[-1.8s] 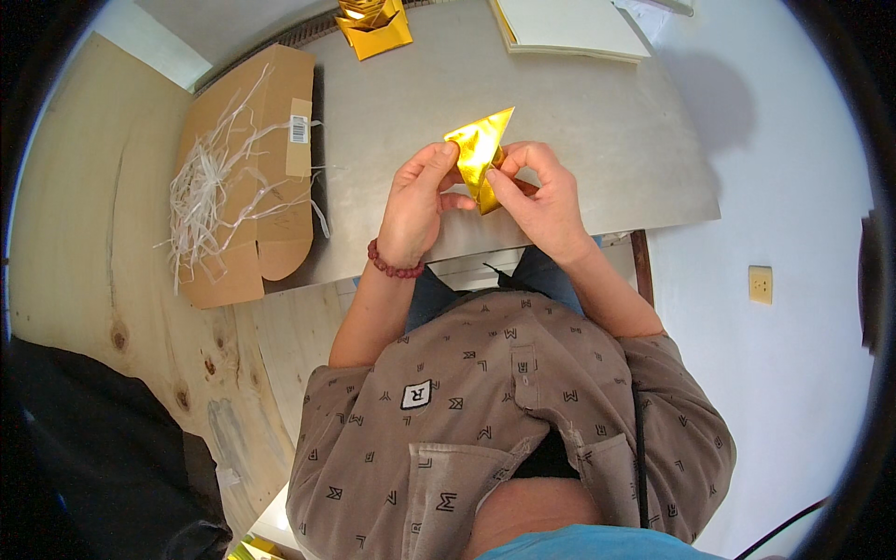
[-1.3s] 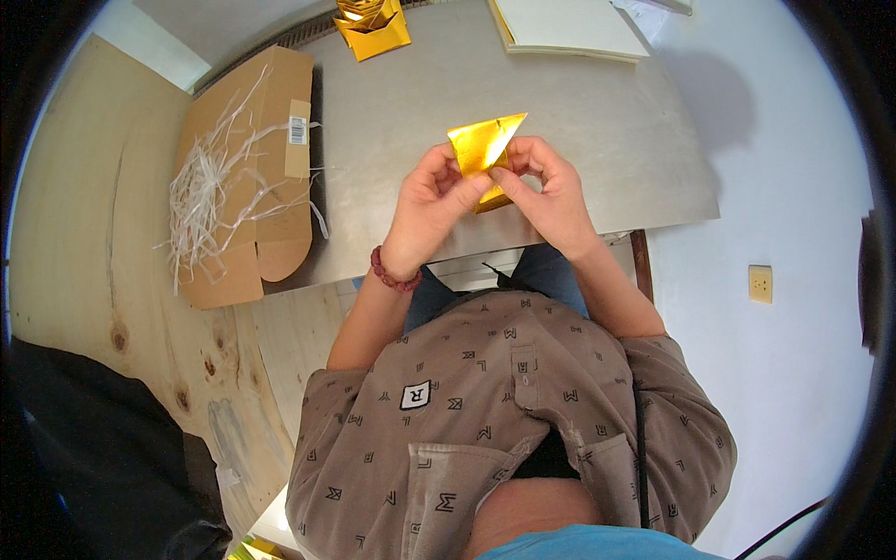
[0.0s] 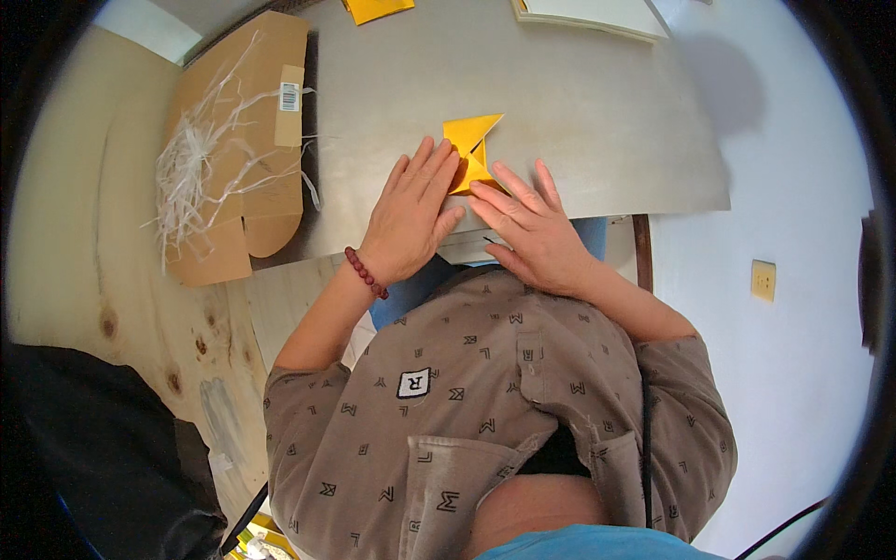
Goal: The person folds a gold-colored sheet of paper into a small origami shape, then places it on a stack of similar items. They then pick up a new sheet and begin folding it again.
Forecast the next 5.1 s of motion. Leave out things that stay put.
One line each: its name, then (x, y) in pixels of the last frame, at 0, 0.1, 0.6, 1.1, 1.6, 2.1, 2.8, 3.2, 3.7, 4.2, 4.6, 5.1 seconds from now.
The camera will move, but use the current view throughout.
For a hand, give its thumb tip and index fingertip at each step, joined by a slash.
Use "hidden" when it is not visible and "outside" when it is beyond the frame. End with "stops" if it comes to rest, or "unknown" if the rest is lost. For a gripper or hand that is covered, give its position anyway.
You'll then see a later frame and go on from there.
folded gold origami ingot: (469, 157) (469, 154) (468, 163) (454, 147) (477, 167) (474, 170) (472, 153) (470, 156) (469, 157) (468, 156) (468, 154) (499, 163)
left hand: (459, 209)/(455, 154) (467, 220)/(463, 162) (465, 236)/(469, 184) (413, 151)/(419, 145) (431, 152)/(444, 151) (461, 166)/(454, 140) (495, 183)/(487, 154) (504, 187)/(490, 162) (506, 187)/(494, 163) (503, 184)/(494, 168) (507, 192)/(498, 171) (494, 193)/(505, 185)
right hand: (493, 244)/(475, 195) (485, 247)/(472, 190) (507, 211)/(499, 174) (541, 172)/(534, 146) (511, 178)/(501, 160) (511, 174)/(506, 161) (513, 174)/(513, 162) (511, 174)/(513, 161) (512, 171)/(529, 180) (506, 169)/(521, 180) (516, 160)/(536, 183) (548, 114)/(533, 105)

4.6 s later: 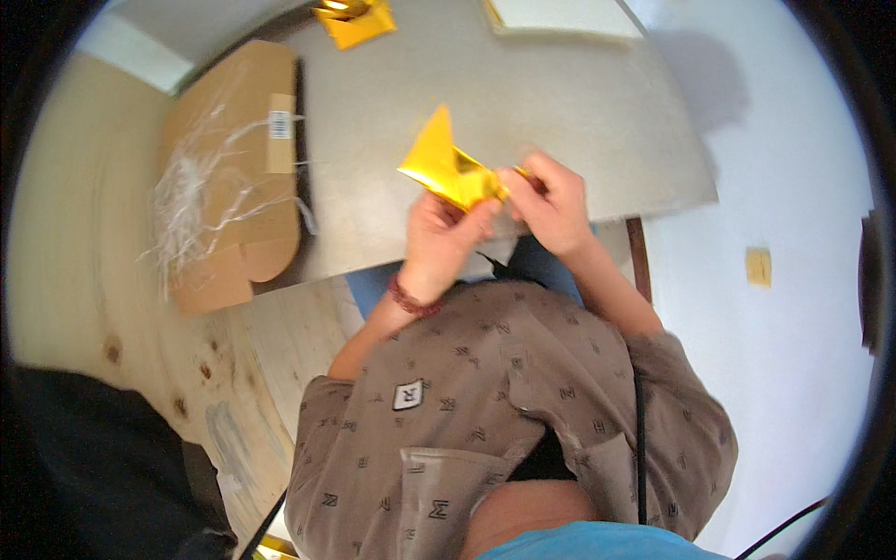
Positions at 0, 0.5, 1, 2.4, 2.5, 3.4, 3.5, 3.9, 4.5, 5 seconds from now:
folded gold origami ingot: (456, 172) (478, 184) (483, 142) (368, 154) (365, 157) (399, 130) (401, 132) (405, 127) (429, 142) (430, 150)
left hand: (496, 207)/(487, 186) (483, 208)/(494, 200) (387, 163)/(475, 181) (393, 141)/(410, 137) (399, 143)/(412, 143) (442, 154)/(447, 133) (446, 149)/(449, 134) (457, 149)/(458, 140) (475, 169)/(478, 157) (479, 178)/(481, 167)
right hand: (503, 175)/(525, 195) (531, 127)/(516, 119) (528, 132)/(514, 131) (497, 148)/(473, 139) (494, 145)/(471, 135) (455, 117)/(462, 124) (457, 120)/(464, 128) (463, 130)/(467, 132) (471, 139)/(494, 148) (478, 132)/(495, 143)

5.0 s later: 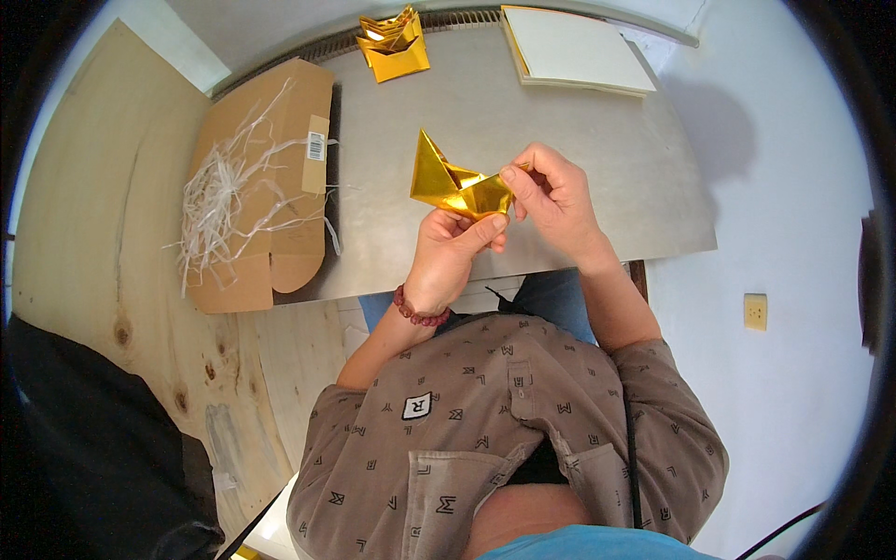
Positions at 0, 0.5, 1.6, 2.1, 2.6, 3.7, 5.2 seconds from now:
folded gold origami ingot: (458, 188) (465, 185) (401, 62) (397, 62) stops
gold foil sheet with white back: (575, 48) (575, 48) (575, 48) (575, 48) (575, 48) (571, 46) (540, 254)
left hand: (497, 217)/(500, 207) (500, 216)/(498, 217) (466, 203)/(466, 197) (451, 125)/(451, 124) (453, 137)/(453, 134) (450, 136)/(451, 136) (482, 243)/(501, 224)
right hand: (499, 175)/(514, 186) (519, 149)/(533, 171) (427, 63)/(436, 63) (424, 65)/(434, 56) (560, 91)/(561, 60) (588, 75)/(595, 76) (549, 236)/(552, 231)

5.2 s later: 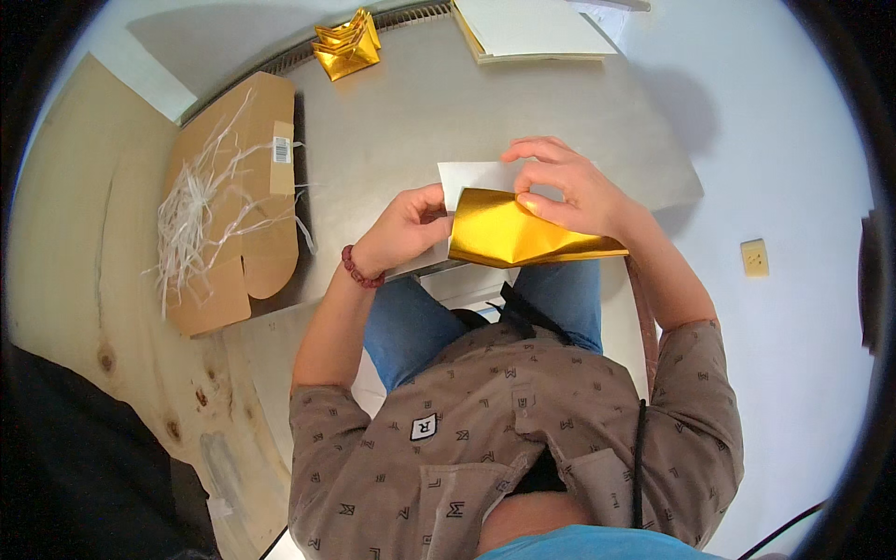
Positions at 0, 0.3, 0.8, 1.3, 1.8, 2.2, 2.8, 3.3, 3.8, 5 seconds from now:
gold foil sheet with white back: (521, 218) (512, 220) (486, 196) (487, 188) (483, 168) (484, 179) (489, 196) (476, 188) (475, 188) (527, 239)
left hand: (459, 221)/(476, 199) (440, 205)/(454, 187) (399, 246)/(420, 197) (425, 252)/(439, 231) (406, 169)/(401, 175) (425, 216)/(413, 197) (420, 212)/(402, 209) (417, 211)/(393, 179) (418, 213)/(394, 173) (523, 198)/(515, 180)
right hand: (528, 201)/(530, 195) (513, 201)/(505, 189) (565, 226)/(548, 199) (575, 240)/(556, 202) (559, 165)/(571, 168) (559, 184)/(565, 173) (560, 198)/(566, 192) (547, 177)/(556, 144) (543, 172)/(544, 139) (556, 181)/(557, 170)

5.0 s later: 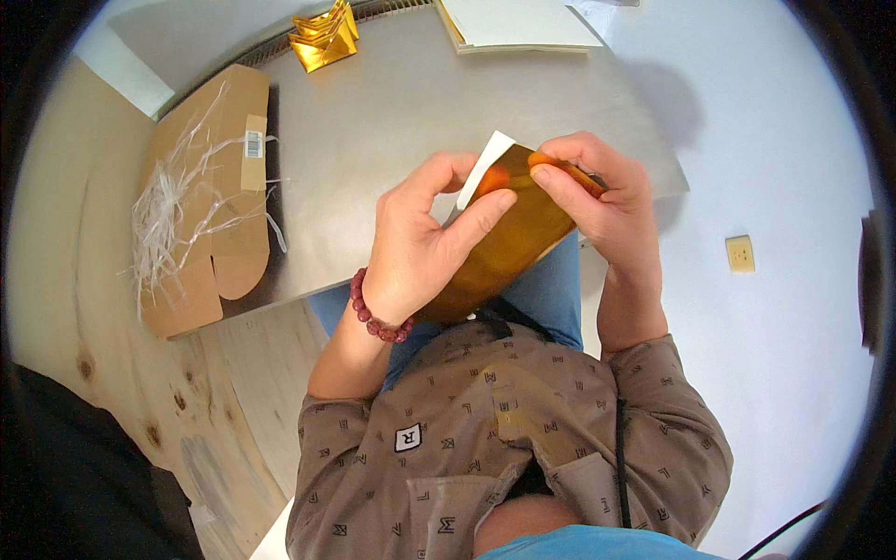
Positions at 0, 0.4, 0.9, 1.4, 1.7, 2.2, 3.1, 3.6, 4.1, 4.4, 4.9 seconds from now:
gold foil sheet with white back: (504, 235) (495, 241) (482, 241) (478, 235) (472, 242) (470, 247) (471, 212) (483, 219) (483, 210) (483, 217) (485, 221)
left hand: (500, 192)/(492, 173) (494, 178)/(487, 166) (475, 175)/(473, 160) (463, 178)/(469, 169) (459, 182)/(461, 168) (453, 184)/(456, 167) (395, 168)/(391, 153) (403, 177)/(401, 164) (408, 177)/(405, 174) (406, 168)/(404, 167) (424, 166)/(420, 165)
right hand: (536, 174)/(536, 162) (522, 177)/(524, 173) (510, 182)/(515, 176) (502, 184)/(511, 180) (500, 183)/(510, 183) (498, 189)/(509, 187) (529, 146)/(536, 151) (546, 139)/(546, 143) (552, 135)/(546, 140) (538, 132)/(530, 142) (545, 127)/(539, 118)

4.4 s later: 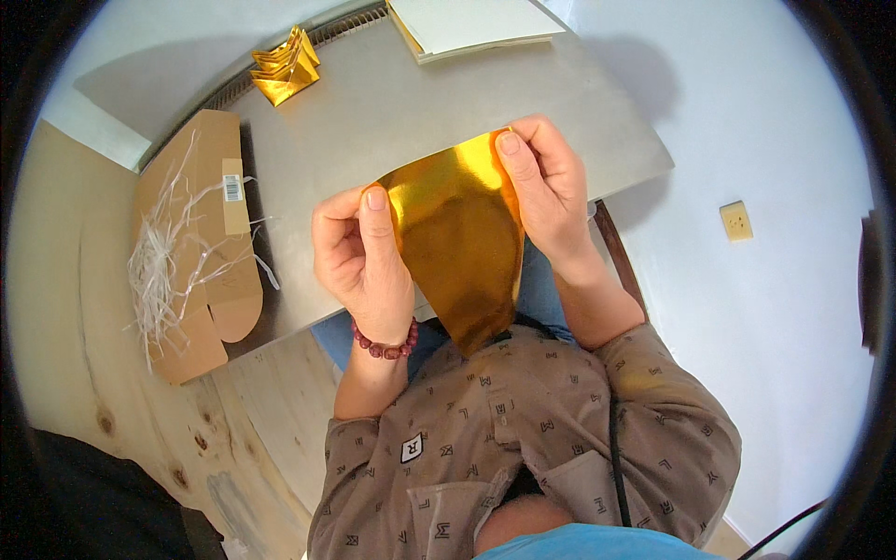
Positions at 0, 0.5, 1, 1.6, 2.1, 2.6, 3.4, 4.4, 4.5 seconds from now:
gold foil sheet with white back: (458, 235) (461, 238) (466, 272) (468, 278) (471, 278) (458, 240) (451, 232) (458, 234) (458, 234)
left hand: (374, 198)/(372, 197) (392, 194)/(388, 193) (436, 208)/(430, 199) (449, 211)/(449, 203) (457, 216)/(455, 208) (410, 246)/(408, 237) (405, 240)/(401, 232) (432, 219)/(426, 215) (432, 221)/(425, 217)
right hand: (502, 138)/(496, 149) (509, 132)/(502, 123) (468, 188)/(468, 183) (468, 195)/(473, 189) (476, 186)/(477, 180) (512, 130)/(509, 122) (518, 115)/(514, 108) (503, 126)/(507, 125) (502, 128)/(506, 126)

